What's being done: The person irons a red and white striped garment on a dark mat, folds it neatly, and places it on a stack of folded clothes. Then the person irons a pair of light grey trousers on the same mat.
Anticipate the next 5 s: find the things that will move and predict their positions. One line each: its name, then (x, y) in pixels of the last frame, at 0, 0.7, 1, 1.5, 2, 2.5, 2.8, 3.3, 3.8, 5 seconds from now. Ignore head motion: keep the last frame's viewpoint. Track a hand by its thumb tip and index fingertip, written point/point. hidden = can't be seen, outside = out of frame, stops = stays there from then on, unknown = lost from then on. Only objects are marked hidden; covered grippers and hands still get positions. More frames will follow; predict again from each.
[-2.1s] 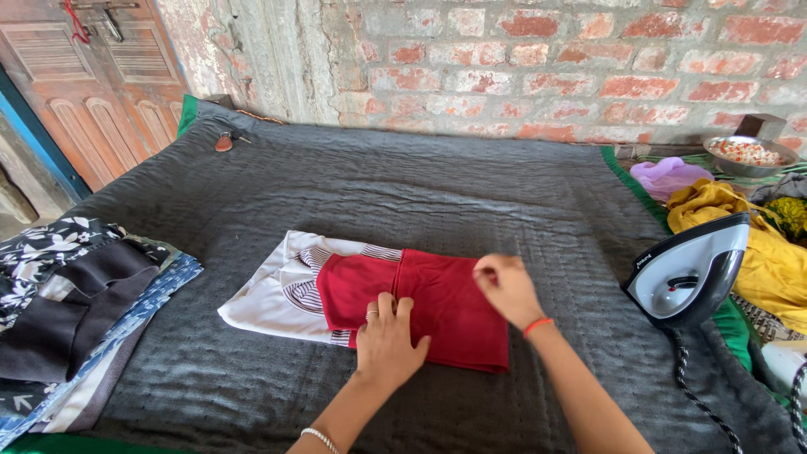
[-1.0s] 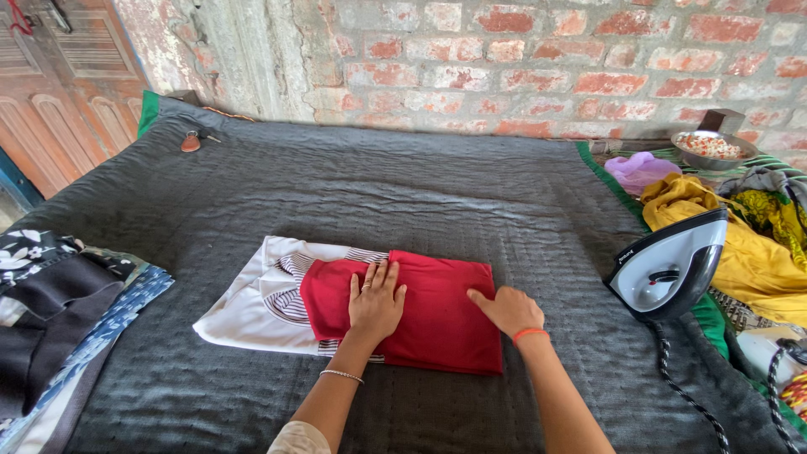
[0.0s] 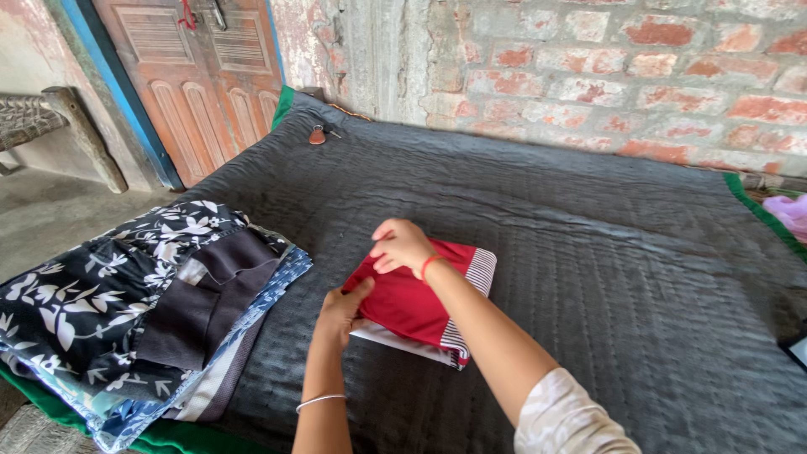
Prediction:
red and white striped garment: (422, 300) (418, 305) (428, 276) (582, 248) (604, 364) (599, 358) (591, 358) (585, 357) stops
left hand: (363, 276)/(368, 289) (364, 309)/(327, 291) (376, 271)/(371, 271) (533, 185)/(532, 171) (524, 401)/(524, 388) (630, 407)/(612, 390) (678, 423)/(651, 421) (663, 433)/(647, 413) outside/(692, 446) (529, 429)/(540, 416)
right hand: (378, 245)/(375, 239) (398, 246)/(407, 228) (454, 219)/(443, 203) (678, 204)/(677, 189) (713, 439)/(700, 428) (683, 430)/(680, 417) outside/(685, 443) (689, 430)/(684, 415) outside/(685, 447) outside/(677, 448)

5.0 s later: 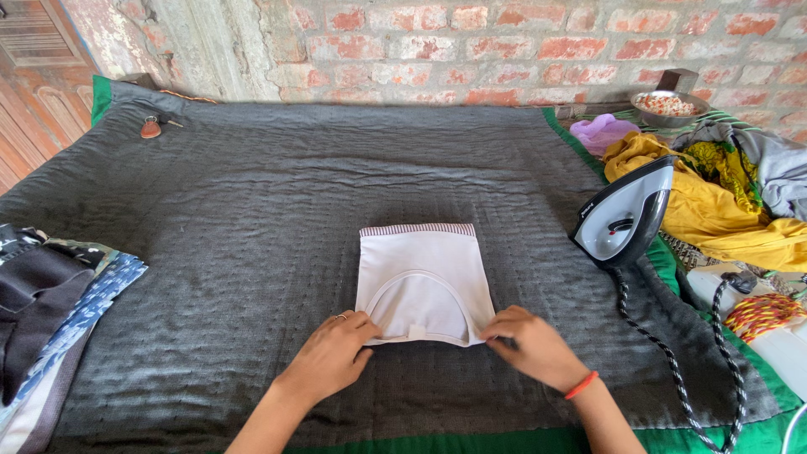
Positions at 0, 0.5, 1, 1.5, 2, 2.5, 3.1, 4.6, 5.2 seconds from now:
red and white striped garment: (422, 285) (421, 282) (421, 282) (421, 282) (421, 282) (421, 282) (421, 282) (431, 266) (392, 292)
black and grey electric iron: (624, 217) (621, 215) (484, 262) (468, 271) (509, 301) (437, 254) (443, 239) (597, 254) (587, 251)
left hand: (368, 353)/(377, 339) (455, 319)/(441, 272) (412, 255)/(400, 230) (405, 264)/(388, 237) (410, 269)/(390, 240) (434, 351)/(445, 310) (432, 356)/(446, 315) (438, 285)/(444, 273) (326, 259)/(338, 273)
right hand: (493, 339)/(485, 330) (602, 241)/(637, 234) (481, 238)/(505, 240) (454, 236)/(482, 236) (494, 264)/(524, 267) (410, 243)/(429, 226) (419, 218)/(444, 210) (623, 237)/(625, 257) (611, 230)/(608, 247)

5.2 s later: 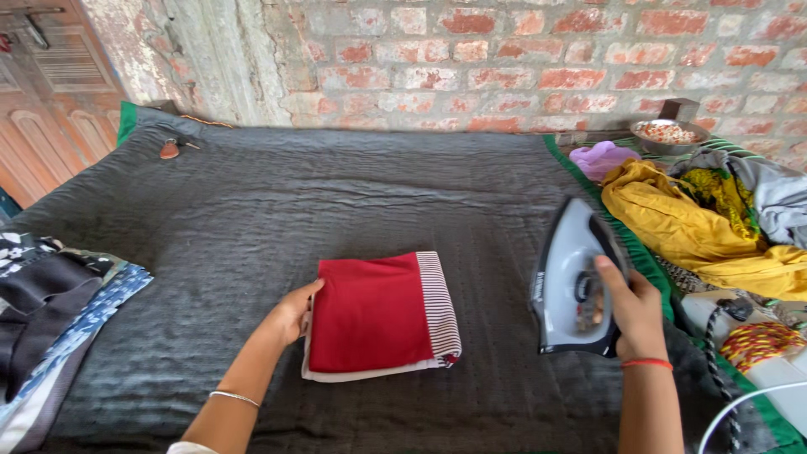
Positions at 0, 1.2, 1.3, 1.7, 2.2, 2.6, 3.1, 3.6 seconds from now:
red and white striped garment: (381, 314) (284, 298) stops
black and grey electric iron: (577, 280) (402, 307) (396, 308) (385, 314) (399, 322) (372, 336) (416, 309) (421, 303)
left hand: (324, 280)/(336, 294) (317, 296)/(312, 301) (315, 295)/(309, 297) (289, 276)/(290, 275) (296, 277)/(297, 275) (309, 285)/(305, 284) (365, 369)/(355, 362) (362, 302)/(359, 300)
right hand: (598, 260)/(596, 277) (371, 278)/(402, 286) (366, 282)/(399, 288) (355, 293)/(388, 295) (373, 317)/(401, 302) (361, 342)/(382, 315) (398, 309)/(422, 289) (396, 283)/(417, 276)

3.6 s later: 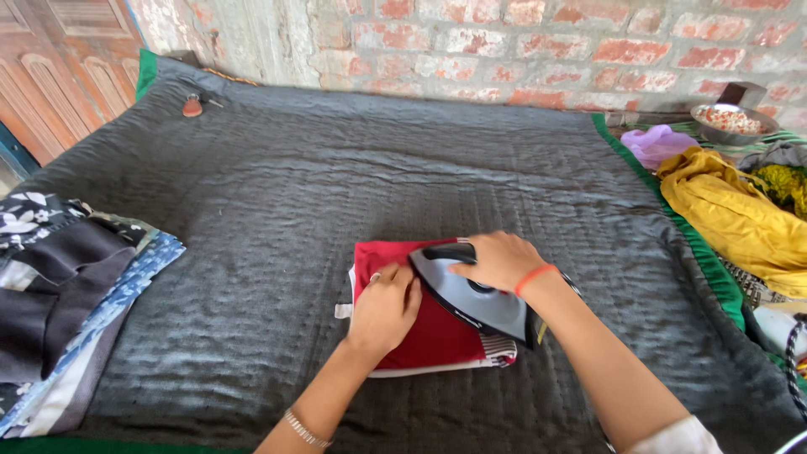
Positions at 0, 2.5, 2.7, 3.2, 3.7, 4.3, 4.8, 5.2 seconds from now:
red and white striped garment: (432, 313) outside outside outside (5, 267) (2, 255) outside outside
left hand: (413, 288)/(408, 285) outside outside outside outside outside outside outside

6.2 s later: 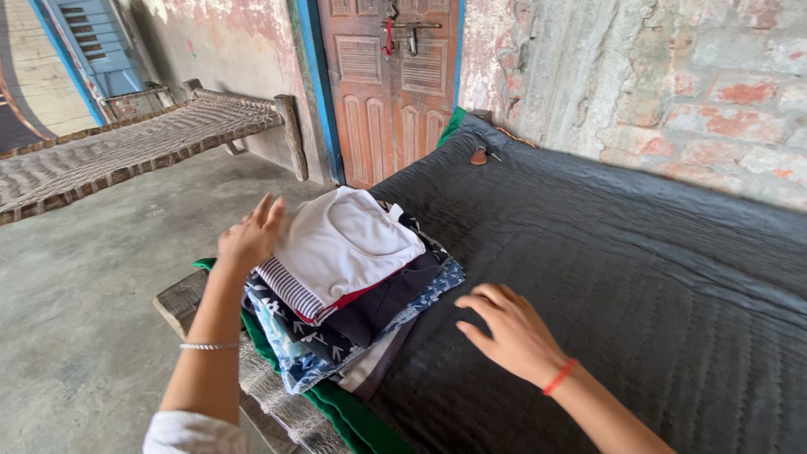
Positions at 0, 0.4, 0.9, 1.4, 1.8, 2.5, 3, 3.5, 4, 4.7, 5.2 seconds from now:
light grey trousers: hidden hidden hidden hidden outside outside hidden hidden outside outside (647, 347)
left hand: (282, 207)/(269, 201) (323, 221)/(306, 209) (371, 217)/(365, 212) (428, 222)/(418, 212) (747, 417)/(736, 382) outside outside outside outside/(755, 399) (723, 199)/(740, 182) (540, 263)/(533, 255)
right hand: (459, 327)/(461, 304) (604, 378)/(600, 350) (747, 444)/(748, 418) outside unknown

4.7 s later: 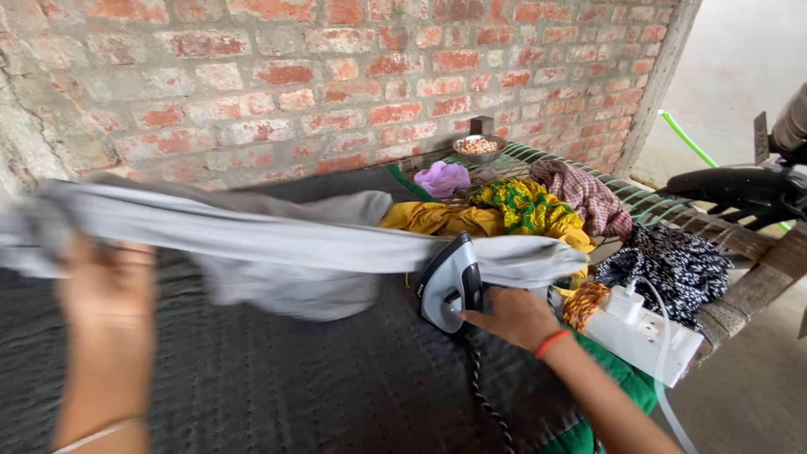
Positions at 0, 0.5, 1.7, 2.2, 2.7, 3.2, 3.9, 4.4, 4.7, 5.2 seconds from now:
black and grey electric iron: (450, 286) (458, 282) (423, 345) stops
light grey trousers: (265, 246) (179, 358) outside outside outside outside outside outside outside outside
left hand: (74, 224)/(90, 199) outside outside outside outside outside outside outside outside (76, 453)/(70, 423)
right hand: (461, 317)/(495, 312) (463, 308)/(494, 310) (359, 295)/(356, 286) (404, 379)/(402, 365) (413, 379)/(395, 367) (410, 371)/(392, 365) (403, 347)/(399, 333) (403, 230)/(399, 226) (417, 436)/(405, 427) (377, 368)/(374, 348)

